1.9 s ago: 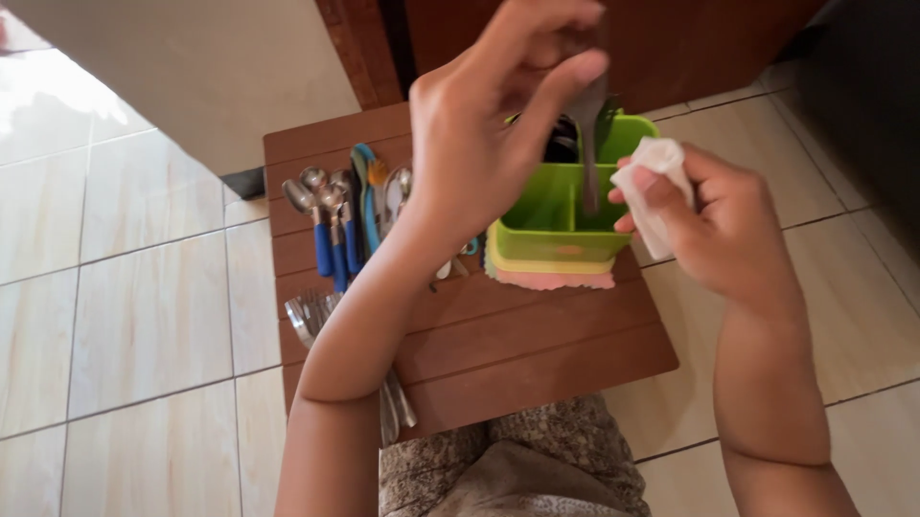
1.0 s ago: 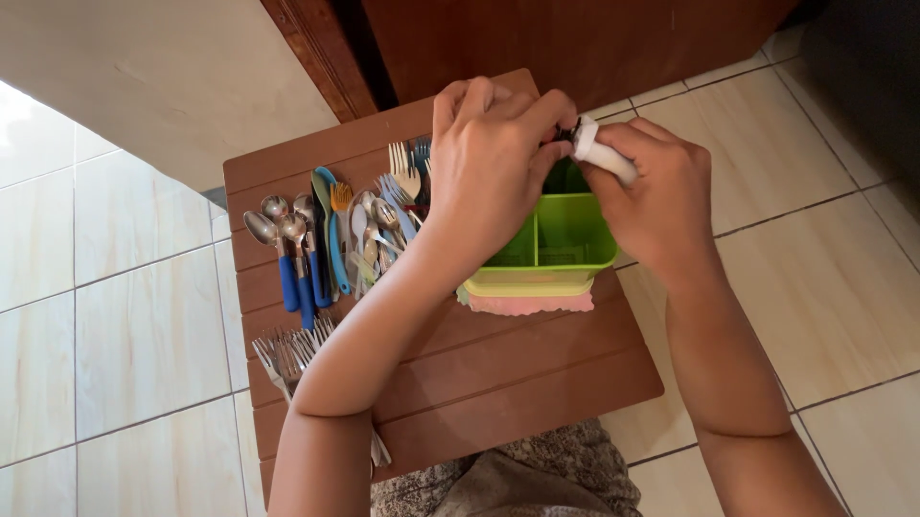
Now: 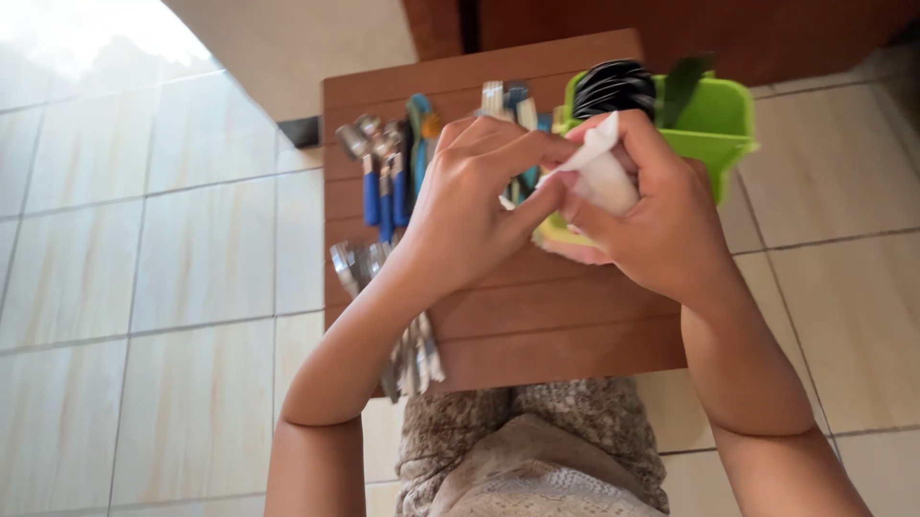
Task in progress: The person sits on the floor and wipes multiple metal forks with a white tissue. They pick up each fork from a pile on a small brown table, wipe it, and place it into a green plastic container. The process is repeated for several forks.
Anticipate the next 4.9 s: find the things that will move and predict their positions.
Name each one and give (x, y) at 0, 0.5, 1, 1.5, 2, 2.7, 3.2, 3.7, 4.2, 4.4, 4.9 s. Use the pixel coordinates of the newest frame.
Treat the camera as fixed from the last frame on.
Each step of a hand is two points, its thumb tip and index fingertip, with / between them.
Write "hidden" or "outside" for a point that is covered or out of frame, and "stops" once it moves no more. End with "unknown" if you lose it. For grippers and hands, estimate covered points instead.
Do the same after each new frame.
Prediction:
white tissue: (598, 172) (454, 268) (439, 269) (441, 265) (471, 142) (514, 60) (527, 90) (525, 85) (610, 35) (618, 50) (548, 81)
metal fork: hidden hidden (389, 317) (386, 313) (423, 187) (496, 74) (519, 95) (526, 90) (533, 149) (502, 106) (536, 125)
left hand: (565, 176)/(573, 153) (424, 244)/(425, 212) (395, 298)/(376, 279) (388, 291)/(368, 261) (433, 180)/(412, 208) (498, 97)/(486, 122) (513, 141)/(520, 162) (507, 145)/(517, 158) (525, 168)/(509, 195) (505, 130)/(503, 156) (519, 158)/(521, 174)
right hand: (557, 193)/(577, 150) (451, 254)/(452, 228) (440, 257)/(442, 245) (444, 253)/(447, 244) (470, 125)/(490, 130) (523, 84)/(513, 47) (523, 83)/(525, 83) (517, 98)/(513, 76) outside/(633, 13) (651, 18)/(632, 33) (556, 57)/(549, 73)

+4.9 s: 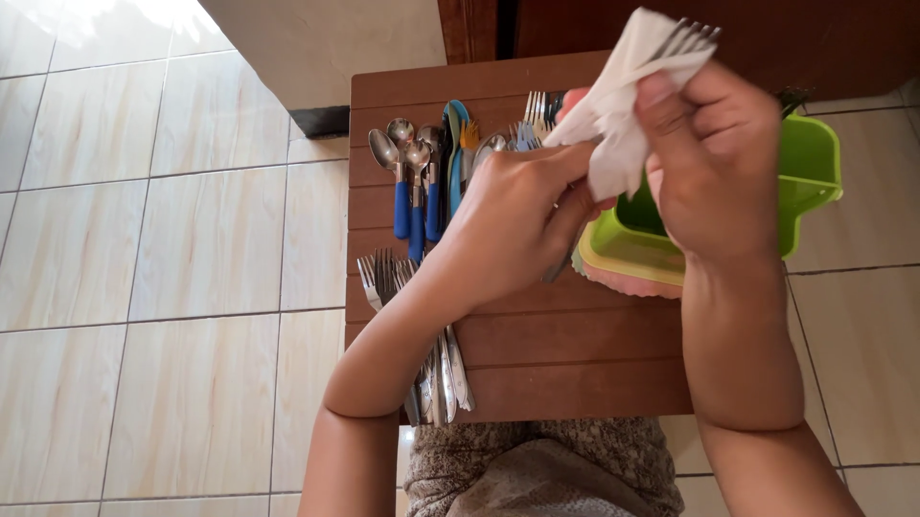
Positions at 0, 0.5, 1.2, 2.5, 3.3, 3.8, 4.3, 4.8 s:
white tissue: (627, 101) (683, 84) (646, 96) (754, 65) (793, 47) (610, 154) (585, 193) (605, 191)
metal fork: (615, 151) (591, 130) (626, 149) (616, 148) (627, 163) (615, 115) (565, 138) (564, 131)
left hand: (592, 186)/(592, 202) (598, 155)/(594, 170) (611, 190)/(581, 207) (610, 173)/(601, 196) (624, 189)/(616, 202) (580, 153)/(557, 170) (559, 124)/(526, 143) (537, 99)/(524, 101)
right hand: (643, 77)/(625, 92) (745, 63)/(705, 49) (670, 66)/(634, 82) (854, 8)/outside (899, 2)/outside (624, 100)/(609, 144) (575, 166)/(596, 188) (600, 156)/(635, 198)

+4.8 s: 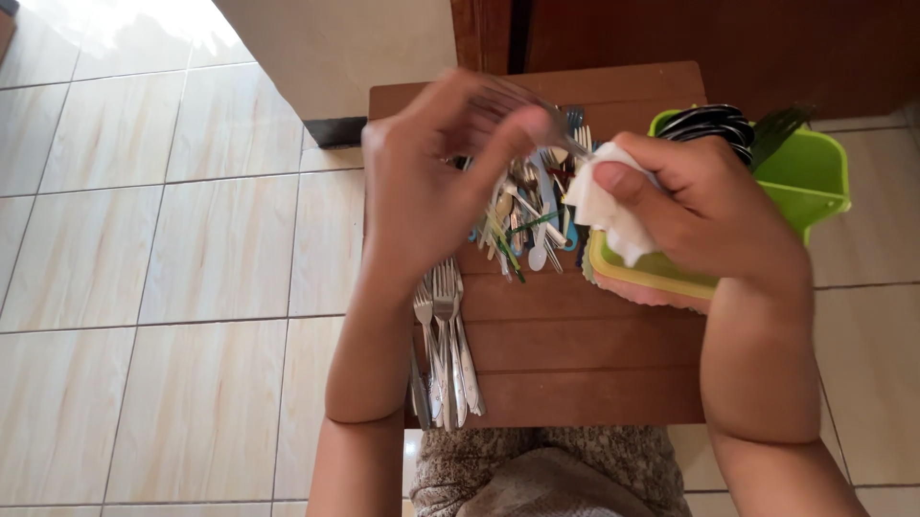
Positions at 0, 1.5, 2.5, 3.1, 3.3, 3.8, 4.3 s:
white tissue: (609, 204) (578, 199) (604, 198) (576, 221) (582, 207) (572, 224) (573, 205)
metal fork: (572, 146) (561, 146) (575, 141) (521, 130) (546, 129) (520, 131) (548, 134)
left hand: (547, 117)/(535, 118) (567, 133)/(545, 151) (580, 140)/(579, 124) (492, 74)/(460, 131) (534, 93)/(523, 128) (493, 76)/(467, 123) (542, 95)/(516, 135)
right hand: (605, 171)/(639, 211) (571, 166)/(584, 205) (596, 174)/(588, 197) (563, 187)/(585, 220) (574, 168)/(577, 198) (563, 181)/(572, 215) (565, 167)/(573, 200)

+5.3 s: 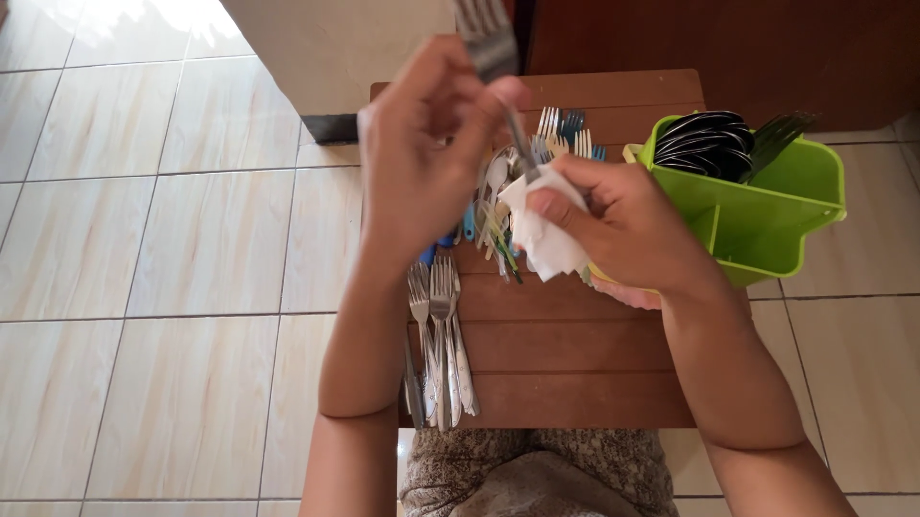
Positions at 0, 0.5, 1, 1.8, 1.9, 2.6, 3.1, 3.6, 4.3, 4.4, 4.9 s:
white tissue: (546, 227) (546, 239) (553, 241) (578, 200) (576, 197) (565, 208) (575, 197) (576, 196) (574, 193) (561, 204) (557, 203)
metal fork: (520, 144) (518, 135) (515, 136) (586, 132) (580, 126) (562, 137) (572, 129) (570, 127) (573, 128) (550, 122) (526, 111)
left hand: (519, 88)/(505, 86) (535, 101)/(511, 48) (535, 102)/(500, 53) (589, 120)/(584, 127) (582, 116)/(579, 124) (559, 109)/(553, 117) (573, 115)/(535, 148) (573, 115)/(537, 144) (573, 114)/(540, 145) (549, 99)/(533, 118) (544, 104)/(552, 111)
right hand: (534, 200)/(532, 215) (524, 224)/(538, 229) (532, 220)/(549, 234) (569, 157)/(567, 167) (568, 161)/(585, 185) (558, 175)/(569, 198) (568, 154)/(599, 194) (570, 146)/(597, 186) (570, 148)/(585, 184) (556, 166)/(555, 189) (546, 178)/(547, 185)

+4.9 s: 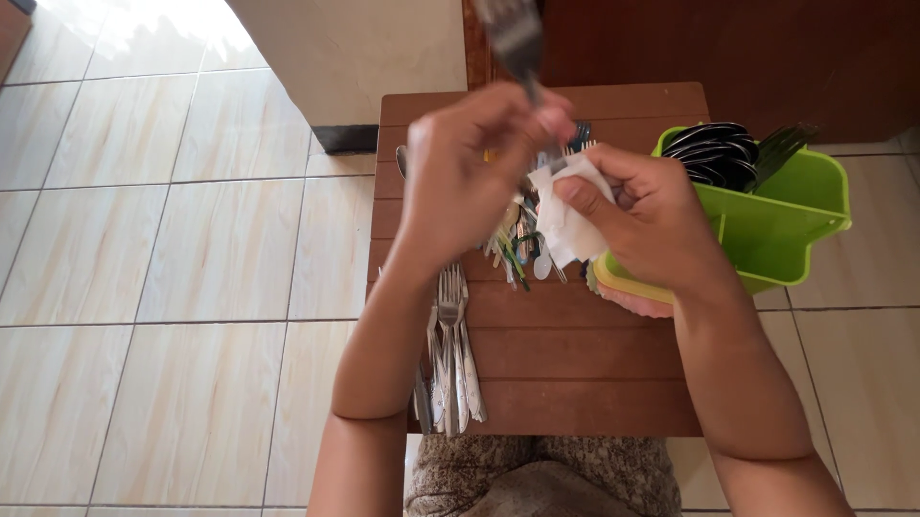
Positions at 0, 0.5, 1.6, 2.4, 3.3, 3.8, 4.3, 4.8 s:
white tissue: (571, 211) (634, 147) (620, 174) (625, 173) (652, 162) (680, 154) (624, 153) (628, 141)
metal fork: (543, 122) (569, 135) (631, 158) (626, 170) (602, 222) (608, 237) (613, 173) (621, 169)
left hand: (561, 116)/(568, 122) (583, 163)/(556, 196) (561, 222)/(550, 228) (575, 224)/(561, 230) (608, 230)/(594, 238) (616, 236)/(620, 245) (584, 217)/(576, 216) (593, 217)/(577, 218)
right hand: (560, 187)/(560, 194) (650, 114)/(614, 110) (643, 138)/(607, 140) (633, 148)/(614, 146) (693, 115)/(649, 120) (697, 134)/(656, 131) (635, 127)/(614, 125) (645, 119)/(621, 112)

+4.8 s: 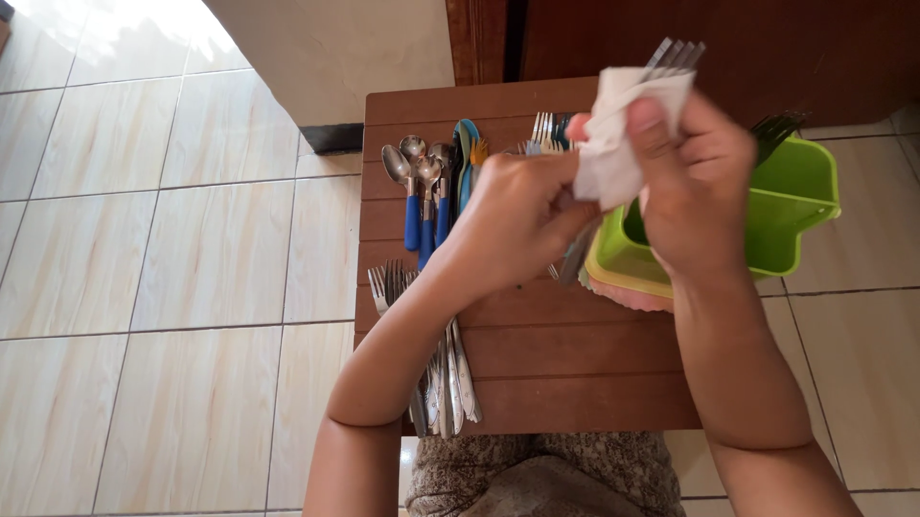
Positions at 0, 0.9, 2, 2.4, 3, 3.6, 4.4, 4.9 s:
white tissue: (621, 132) (628, 135) (607, 140) (577, 200) (635, 208) (583, 190) (685, 239) (773, 229)
metal fork: (615, 161) (627, 154) (611, 130) (566, 156) (570, 167) (582, 147) (647, 159) (884, 95)
left hand: (588, 211)/(571, 213) (586, 206)/(571, 208) (566, 188)/(563, 204) (567, 161)/(566, 121) (513, 143)/(509, 142) (562, 131)/(554, 124) (598, 101)/(583, 81) (900, 54)/(909, 48)
right hand: (638, 109)/(613, 102) (644, 110)/(614, 108) (620, 120)/(604, 127) (581, 171)/(599, 191) (636, 182)/(644, 192) (583, 164)/(594, 184) (681, 213)/(712, 249) (779, 198)/(794, 237)

